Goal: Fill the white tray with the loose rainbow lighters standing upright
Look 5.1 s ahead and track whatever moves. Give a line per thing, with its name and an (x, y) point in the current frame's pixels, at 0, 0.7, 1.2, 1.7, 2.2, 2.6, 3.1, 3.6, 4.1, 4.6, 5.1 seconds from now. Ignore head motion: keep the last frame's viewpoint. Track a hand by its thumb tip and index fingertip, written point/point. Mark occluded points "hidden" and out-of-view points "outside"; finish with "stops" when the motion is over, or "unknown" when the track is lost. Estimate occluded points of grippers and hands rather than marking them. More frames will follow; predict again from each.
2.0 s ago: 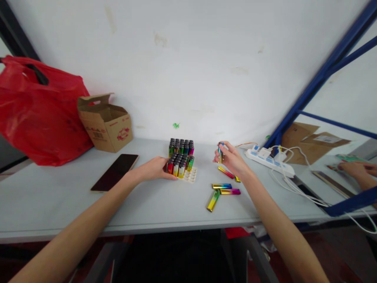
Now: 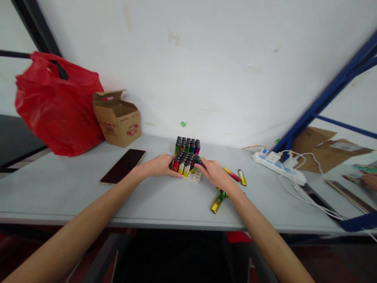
yellow-white lighter: (242, 177) (242, 177) (240, 165) (216, 153) (212, 162) (206, 167) (195, 170) stops
green-yellow gradient lighter: (217, 202) (217, 202) (217, 202) (217, 202) (217, 202) (217, 202) (217, 202) (217, 202) (217, 202) (212, 176) (211, 178)
red-yellow gradient lighter: (232, 174) (232, 174) (232, 174) (232, 174) (232, 174) (232, 174) (232, 174) (232, 174) (232, 174) (230, 159) (230, 159)
right hand: (195, 166)/(198, 168) (239, 164)/(240, 164) (239, 165)/(237, 165) (211, 151)/(211, 157) (208, 161)/(214, 169) (204, 162)/(206, 167) (196, 168)/(203, 175) (205, 164)/(208, 172) (224, 206)/(218, 185) (213, 180)/(212, 167) (230, 162)/(226, 159)

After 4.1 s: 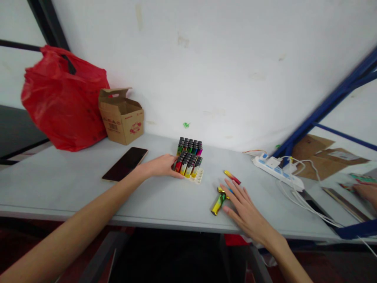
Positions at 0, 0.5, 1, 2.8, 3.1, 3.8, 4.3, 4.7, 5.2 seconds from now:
magenta-yellow gradient lighter: (234, 197) (234, 197) (234, 197) (216, 156) (214, 159) (209, 168) (200, 168) (197, 171) (197, 171)
blue-yellow gradient lighter: (226, 191) (226, 191) (226, 191) (226, 191) (226, 191) (226, 191) (226, 191) (226, 191) (223, 164)
green-yellow gradient lighter: (219, 204) (213, 178) stops
red-yellow gradient lighter: (232, 177) (232, 162) (231, 162) hidden (232, 171) stops
left hand: (184, 178)/(178, 169) (183, 177)/(179, 167) (184, 177)/(181, 166) (184, 177)/(183, 165) (185, 177)/(183, 164) (186, 176)/(183, 161) (186, 176)/(184, 161) (186, 176)/(182, 163) (185, 176)/(181, 166)
right hand: (224, 208)/(219, 187) (215, 181)/(213, 168) (230, 164)/(227, 161) (213, 148)/(212, 157) unknown

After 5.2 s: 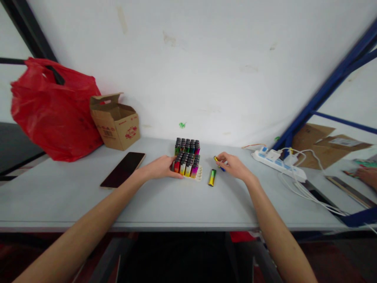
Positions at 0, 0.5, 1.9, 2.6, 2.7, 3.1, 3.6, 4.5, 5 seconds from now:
blue-yellow gradient lighter: (220, 162) (218, 159) hidden (203, 163) stops
green-yellow gradient lighter: (212, 178) (212, 178) (212, 178) (212, 178) (212, 178) (212, 178) (213, 177) (216, 162) (214, 160)
right hand: (217, 163)/(216, 161) (208, 159)/(212, 158) unknown

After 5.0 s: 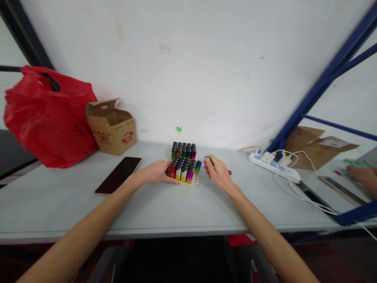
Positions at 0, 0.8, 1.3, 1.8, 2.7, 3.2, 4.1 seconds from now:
green-yellow gradient lighter: (210, 164) (198, 170) stops
red-yellow gradient lighter: (229, 172) (229, 172) (229, 172) (220, 159) (212, 164) (211, 165) (199, 173)
right hand: (205, 159)/(206, 167) (198, 169)/(202, 173) (218, 162)/(216, 159) (217, 159)/(215, 158) (208, 158)/(205, 165) (205, 164)/(213, 172) (197, 171)/(202, 176)

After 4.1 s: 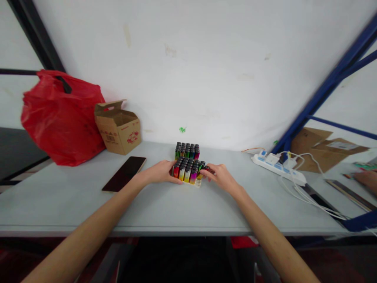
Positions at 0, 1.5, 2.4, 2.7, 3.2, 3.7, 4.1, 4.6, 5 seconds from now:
white tray of lighters: (188, 172) (184, 164) (184, 164) (185, 165) (188, 164) (194, 170) stops
full tray of rainbow lighters: (187, 150) (187, 150) (187, 150) (187, 150) (189, 149) (196, 154) stops
magenta-yellow gradient lighter: (193, 176) (193, 176) (191, 167) (190, 168) (193, 168) (200, 174) stops
red-yellow gradient lighter: (203, 173) (196, 165) (196, 165) (196, 165) (198, 164) (205, 170) stops
left hand: (182, 183)/(181, 170) (181, 176)/(174, 170) (182, 176)/(174, 173) (177, 158)/(173, 154) (181, 141)/(185, 143) (187, 147)/(192, 149) (177, 146)/(180, 149) (178, 146)/(180, 148) (185, 148)/(184, 153)
right hand: (200, 171)/(205, 176) (203, 169)/(204, 172) (191, 178)/(193, 166) (210, 154)/(203, 152) (201, 140)/(193, 142) (207, 144)/(199, 147) (213, 147)/(208, 153) (196, 143)/(195, 146) (188, 146)/(192, 152)

